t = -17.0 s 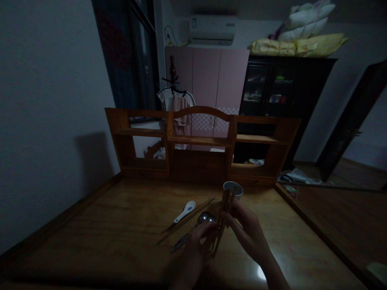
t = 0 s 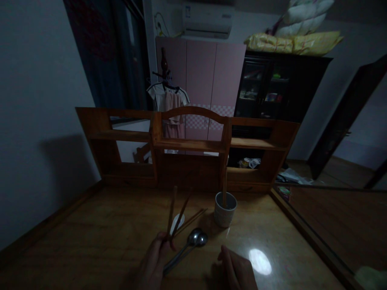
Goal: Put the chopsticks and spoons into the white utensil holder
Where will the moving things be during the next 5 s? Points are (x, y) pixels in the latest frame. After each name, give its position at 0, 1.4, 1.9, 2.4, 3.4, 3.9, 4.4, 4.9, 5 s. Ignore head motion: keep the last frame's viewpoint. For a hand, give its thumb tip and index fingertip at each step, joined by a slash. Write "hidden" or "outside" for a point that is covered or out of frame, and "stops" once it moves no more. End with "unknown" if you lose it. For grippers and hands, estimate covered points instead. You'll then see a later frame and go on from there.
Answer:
bunch of wooden chopsticks: hidden (179, 221) (185, 225) (180, 231) (180, 221) (213, 241) (218, 244) (219, 249) (219, 249)
right hand: (226, 258)/(216, 256) (226, 255)/(219, 265) (227, 253)/(218, 264) (227, 255)/(219, 264) (226, 256)/(217, 261) (231, 246)/(226, 230) (225, 245)/(218, 235) (220, 249)/(215, 232) (220, 248)/(216, 233)

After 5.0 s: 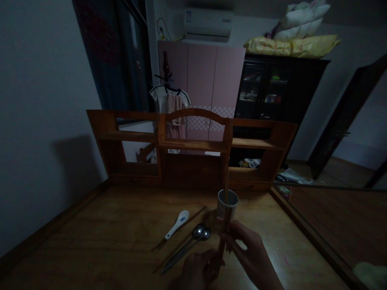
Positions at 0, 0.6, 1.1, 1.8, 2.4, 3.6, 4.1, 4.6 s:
left hand: (220, 258)/(224, 262) (220, 260)/(224, 267) (220, 259)/(225, 264) (221, 259)/(225, 266) (226, 269)/(224, 269) (230, 263)/(225, 265) (227, 258)/(225, 265) (218, 260)/(221, 268)
right hand: (225, 236)/(220, 224) (225, 234)/(226, 238) (224, 241)/(220, 244) (224, 242)/(224, 248) (221, 242)/(219, 245) (218, 238)/(218, 240) stops

